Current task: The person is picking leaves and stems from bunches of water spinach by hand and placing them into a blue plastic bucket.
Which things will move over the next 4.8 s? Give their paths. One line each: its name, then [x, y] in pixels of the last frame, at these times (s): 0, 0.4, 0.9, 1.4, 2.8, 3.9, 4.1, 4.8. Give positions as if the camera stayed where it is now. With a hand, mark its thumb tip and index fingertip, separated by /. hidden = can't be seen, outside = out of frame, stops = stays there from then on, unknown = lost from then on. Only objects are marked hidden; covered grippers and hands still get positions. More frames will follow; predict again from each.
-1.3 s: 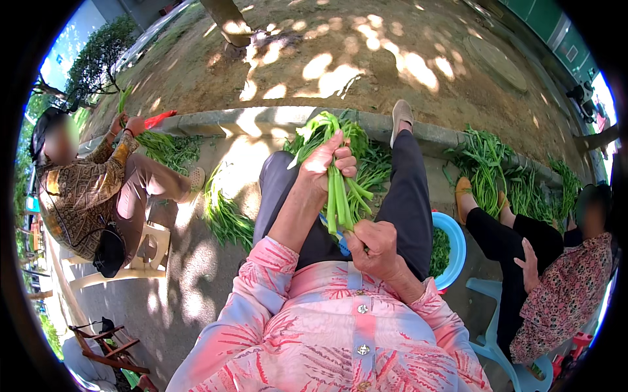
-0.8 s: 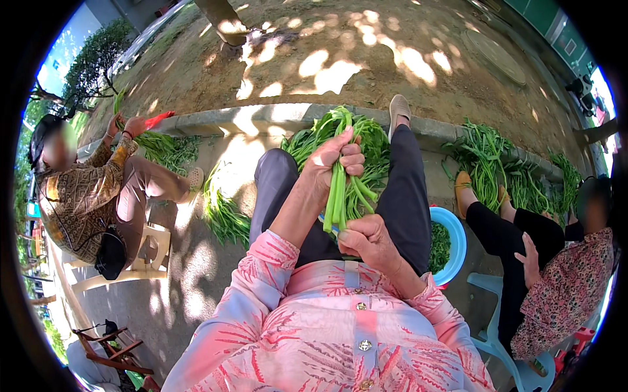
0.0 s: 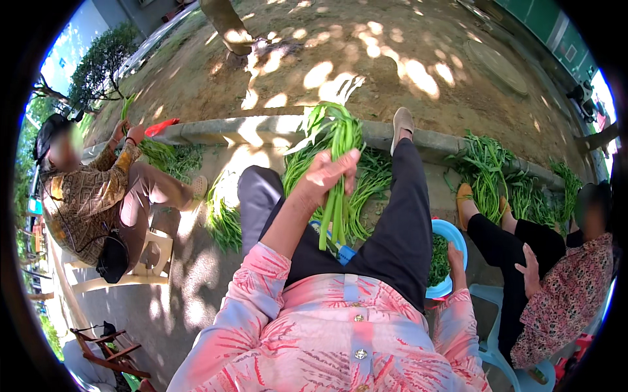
bunch of water spinach: [339, 157] [365, 157] [372, 188] [349, 188] [341, 175] [334, 179] [342, 188] [326, 182]
left hand: [358, 153]/[359, 157] [364, 201]/[355, 181] [365, 238]/[356, 224] [349, 226]/[344, 228] [343, 201]/[343, 211] [327, 219]/[324, 213] [329, 229]/[326, 222] [318, 219]/[313, 229]
right hand: [451, 242]/[446, 250] [402, 196]/[395, 185] [382, 175]/[363, 178] [389, 174]/[364, 184] [398, 179]/[395, 177] [390, 200]/[385, 198] [394, 195]/[390, 196] [378, 197]/[369, 197]

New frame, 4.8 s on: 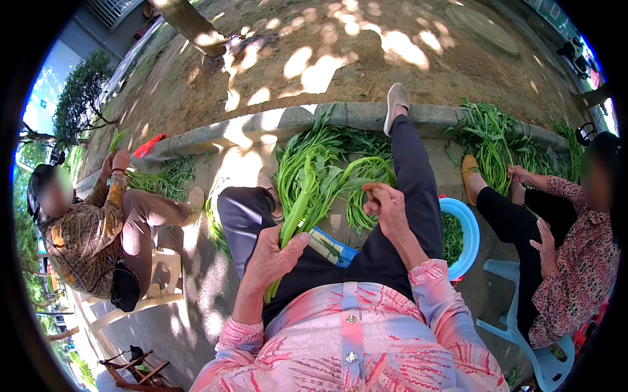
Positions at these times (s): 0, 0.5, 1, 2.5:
bunch of water spinach: [310, 191] [299, 189] [300, 192] [324, 195]
left hand: [306, 234]/[304, 243] [304, 224]/[301, 238] [301, 233]/[301, 242] [320, 239]/[317, 252]
right hand: [374, 192]/[364, 193] [359, 217]/[352, 220] [372, 202]/[371, 205] [368, 201]/[364, 207]

